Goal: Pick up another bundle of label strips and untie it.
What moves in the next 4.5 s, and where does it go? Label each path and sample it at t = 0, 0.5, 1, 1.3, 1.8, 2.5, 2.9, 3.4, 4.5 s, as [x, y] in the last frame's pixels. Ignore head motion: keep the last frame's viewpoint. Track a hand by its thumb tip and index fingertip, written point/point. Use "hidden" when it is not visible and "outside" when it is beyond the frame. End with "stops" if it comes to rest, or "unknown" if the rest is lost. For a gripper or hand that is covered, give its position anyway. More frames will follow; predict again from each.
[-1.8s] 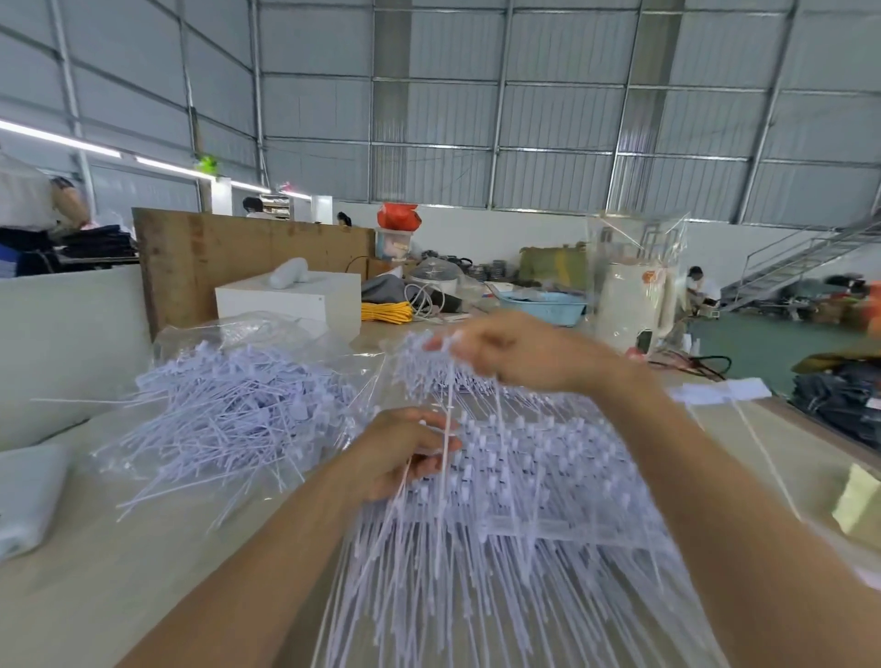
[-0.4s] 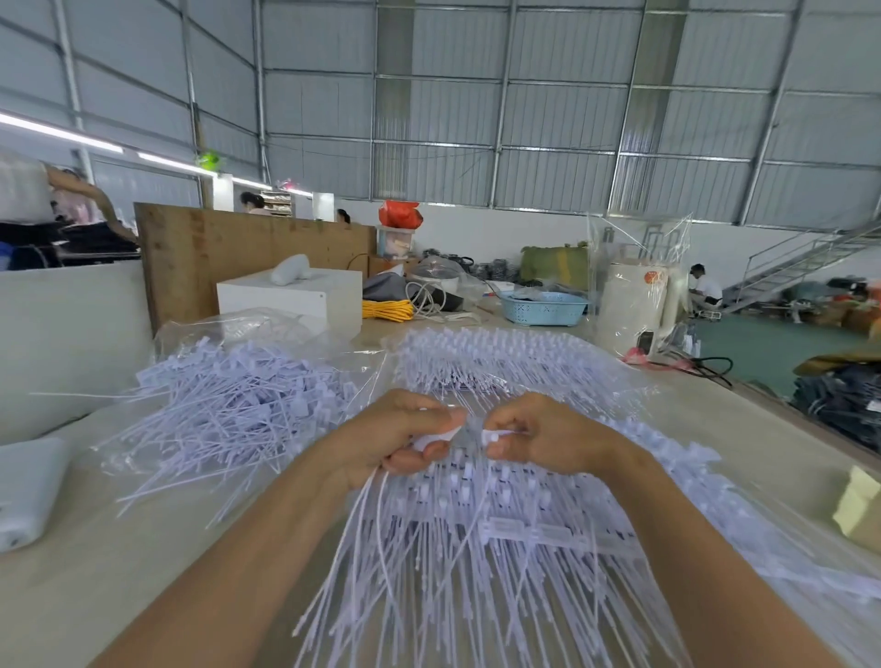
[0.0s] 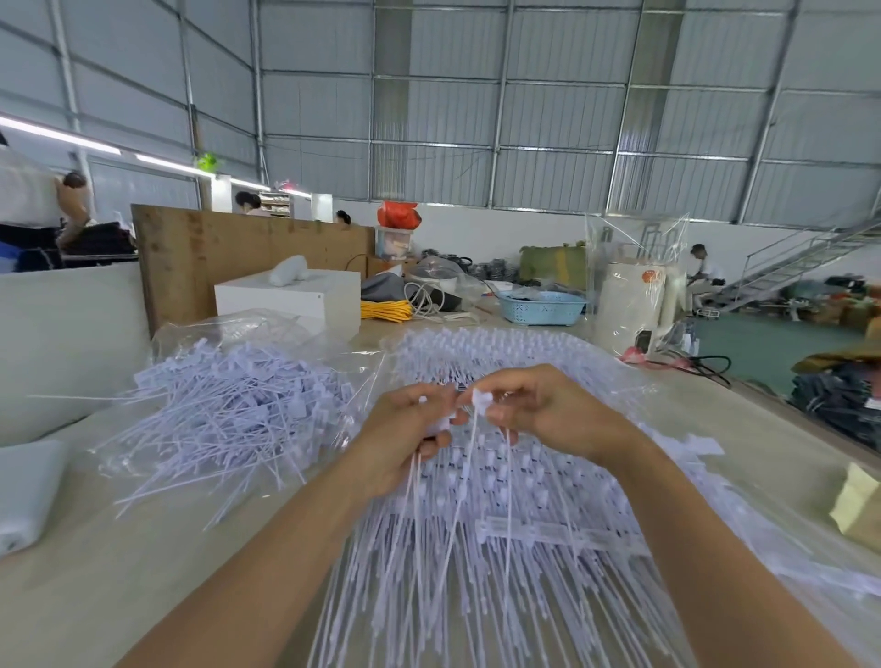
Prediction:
joined row of white label strips: [485, 402] [485, 413] [500, 410] [491, 418] [498, 429] [492, 431] [491, 427] [487, 427] [514, 398]
bunch of loose white label strips: [424, 438] [443, 446] [444, 443] [445, 447] [443, 455] [262, 350] [267, 379] hidden hidden
left hand: [460, 389]/[466, 400] [477, 381]/[482, 415] [489, 392]/[481, 406] [480, 393]/[481, 427] [490, 410]/[490, 441] [298, 329]/[298, 331] [265, 366]/[276, 362] [291, 361]/[263, 340] [473, 373]/[490, 403]
right hand: [480, 409]/[461, 402] [460, 412]/[456, 389] [469, 428]/[483, 421] [469, 425]/[477, 444] [478, 441]/[466, 451] [472, 436]/[512, 447] [471, 433]/[497, 448] [467, 431]/[493, 447] [509, 404]/[508, 423]

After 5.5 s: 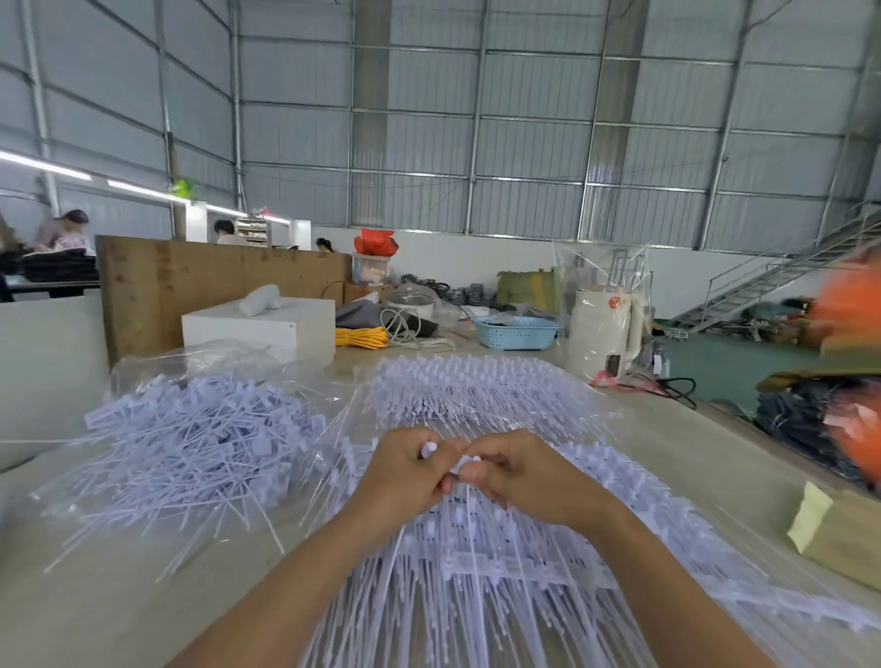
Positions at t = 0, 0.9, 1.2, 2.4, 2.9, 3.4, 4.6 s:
joined row of white label strips: [471, 461] [534, 353] [551, 280] [448, 455] [458, 460] [463, 410] [451, 458]
bunch of loose white label strips: [424, 482] [405, 503] [401, 503] [399, 488] [390, 490] [365, 453] [407, 487]
left hand: [461, 435]/[448, 473] [434, 475]/[436, 483] [427, 481]/[432, 482] [440, 438]/[432, 466] [447, 455]/[429, 475] [409, 422]/[405, 395] [445, 442]/[445, 467]
right hand: [455, 464]/[458, 488] [529, 339]/[509, 348] [545, 256]/[518, 283] [438, 453]/[452, 478] [449, 466]/[449, 478] [449, 408]/[445, 419] [444, 455]/[434, 469]

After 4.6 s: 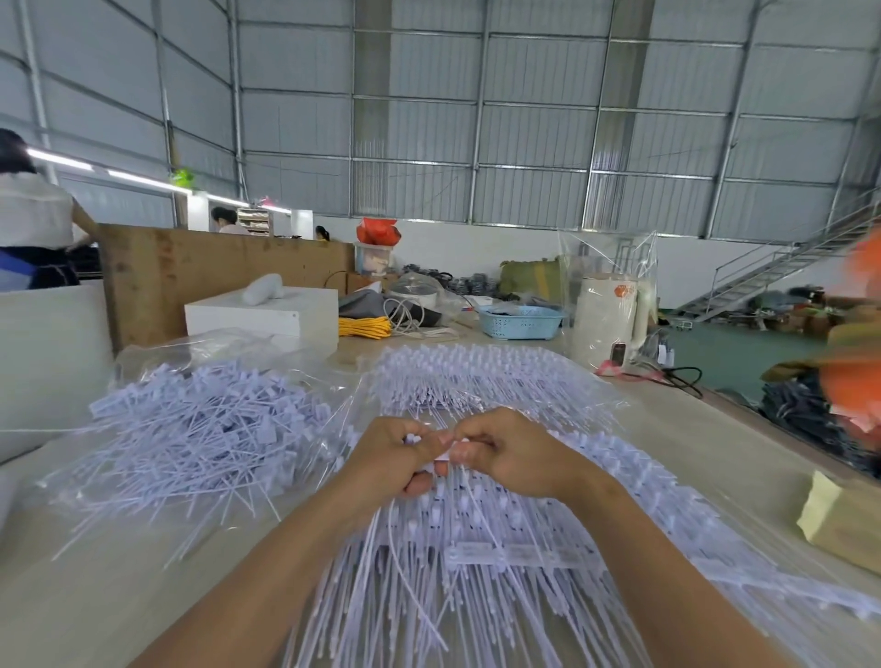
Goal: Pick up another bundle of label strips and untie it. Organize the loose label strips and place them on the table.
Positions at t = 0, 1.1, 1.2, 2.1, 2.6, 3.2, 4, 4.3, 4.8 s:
joined row of white label strips: [457, 446] [476, 437] [469, 437] [456, 431] [448, 449] [482, 457] [455, 454] [461, 456] [523, 407]
bunch of loose white label strips: [413, 475] [267, 376] [231, 405] hidden hidden hidden hidden hidden hidden
bunch of loose white label strips: hidden hidden hidden hidden hidden [410, 477] [408, 486] [406, 487] [393, 453]
left hand: [451, 431]/[452, 456] [287, 363]/[299, 350] [246, 383]/[267, 378] [348, 353]/[339, 359] [428, 436]/[429, 451] [464, 429]/[444, 453] [450, 430]/[443, 455] [452, 442]/[438, 466] [435, 404]/[431, 419]
right hand: [451, 444]/[440, 457] [474, 440]/[448, 434] [469, 441]/[445, 437] [452, 439]/[438, 431] [438, 462]/[439, 438] [465, 465]/[464, 473] [444, 472]/[438, 451] [443, 457]/[435, 477] [507, 407]/[487, 390]

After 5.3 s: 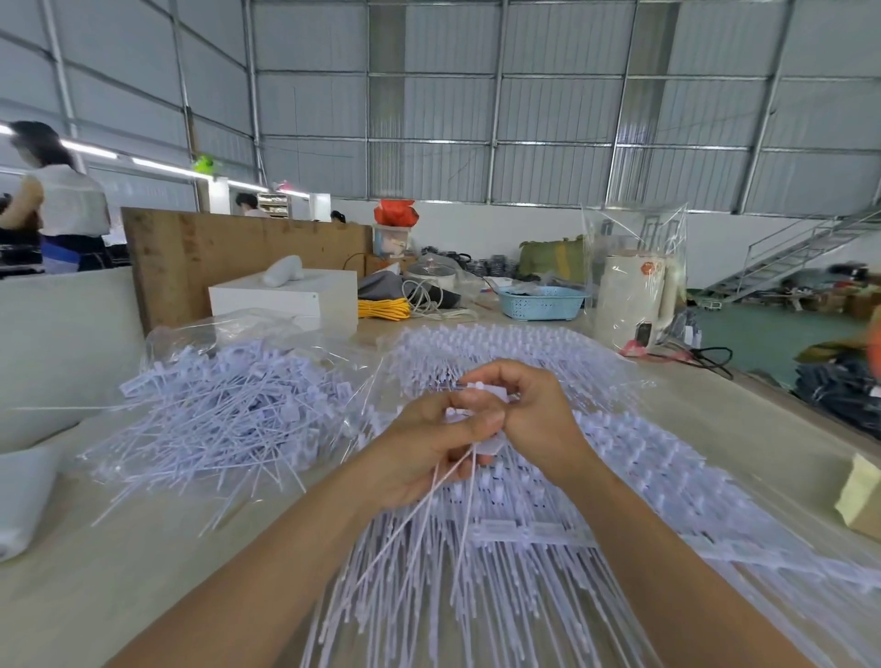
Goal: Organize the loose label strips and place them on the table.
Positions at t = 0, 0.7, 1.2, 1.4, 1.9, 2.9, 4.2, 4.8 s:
joined row of white label strips: [557, 534] [557, 534] [557, 534] [557, 534] [557, 534] [561, 526] [467, 255] [445, 423]
bunch of loose white label strips: [454, 457] [262, 308] [251, 234] [262, 267] hidden hidden hidden hidden
left hand: [500, 416]/[497, 412] [280, 281]/[284, 273] [253, 183]/[251, 177] [268, 258]/[291, 257] [291, 354]/[290, 330] [515, 536]/[502, 517] [416, 420]/[422, 421] [450, 395]/[440, 441]
right hand: [459, 392]/[461, 387] [480, 378]/[468, 377] [422, 504]/[412, 467] [416, 499]/[416, 472] [415, 490]/[414, 471] [491, 420]/[481, 421] [497, 261]/[497, 253] [439, 440]/[456, 453]

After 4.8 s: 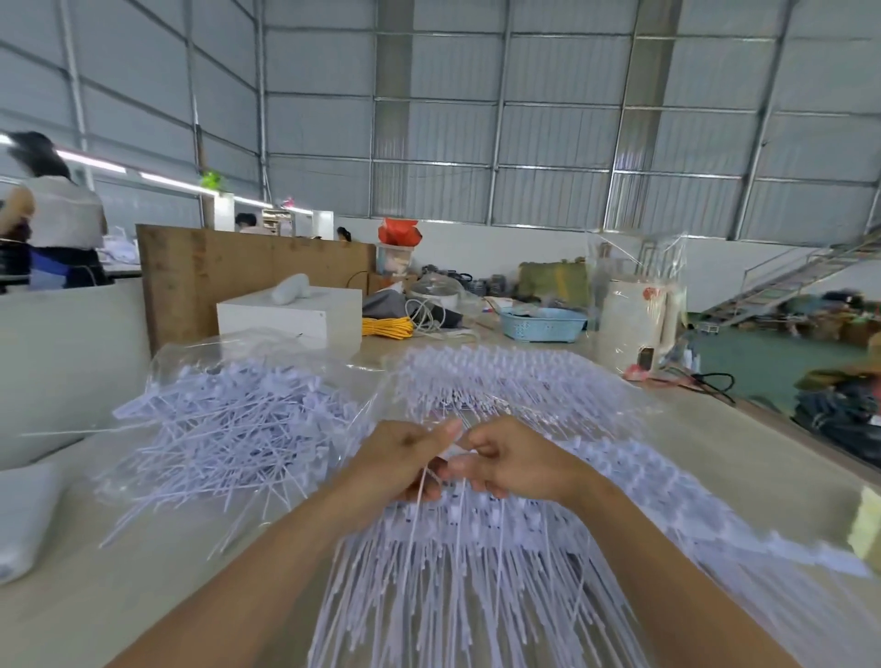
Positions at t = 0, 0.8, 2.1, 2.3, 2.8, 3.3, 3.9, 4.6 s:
joined row of white label strips: [461, 449] [473, 441] [488, 464] [494, 469] [571, 336] [460, 435] [475, 451] [553, 382]
bunch of loose white label strips: hidden [404, 478] [425, 498] [428, 501] [382, 452] [414, 469] [418, 474] [368, 432]
left hand: [463, 419]/[451, 465] [445, 433]/[456, 441] [501, 450]/[485, 474] [493, 459]/[477, 490] [415, 400]/[416, 397] [434, 385]/[455, 436] [468, 439]/[464, 462] [424, 392]/[406, 413]
right hand: [449, 464]/[466, 478] [470, 452]/[437, 431] [468, 472]/[467, 479] [473, 492]/[490, 506] [562, 318]/[521, 345] [413, 441]/[431, 361] [468, 460]/[469, 480] [537, 409]/[550, 425]

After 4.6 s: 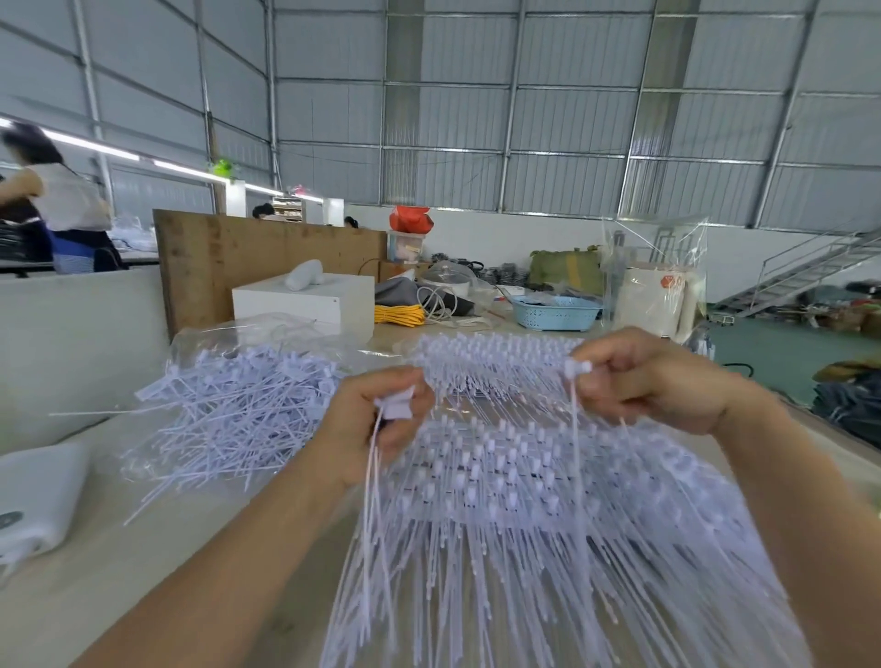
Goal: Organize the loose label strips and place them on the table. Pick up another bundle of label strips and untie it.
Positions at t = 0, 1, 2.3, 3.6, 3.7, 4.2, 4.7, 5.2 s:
joined row of white label strips: [578, 368] [488, 438] [489, 446] [524, 420] [528, 412] [501, 429] [499, 464] [491, 467]
bunch of loose white label strips: [388, 416] [446, 462] [453, 474] [436, 453] [443, 448] [451, 455] [253, 343] [234, 378]
left hand: [444, 377]/[425, 398] [487, 409]/[487, 441] [509, 405]/[515, 454] [473, 397]/[475, 426] [473, 385]/[481, 431] [479, 384]/[498, 428] [308, 322]/[305, 323] [233, 371]/[239, 376]
right hand: [560, 395]/[572, 412] [477, 439]/[486, 472] [470, 450]/[452, 394] [521, 436]/[497, 417] [525, 427]/[500, 405] [482, 446]/[466, 409] [475, 472]/[468, 454] [466, 478]/[465, 461]

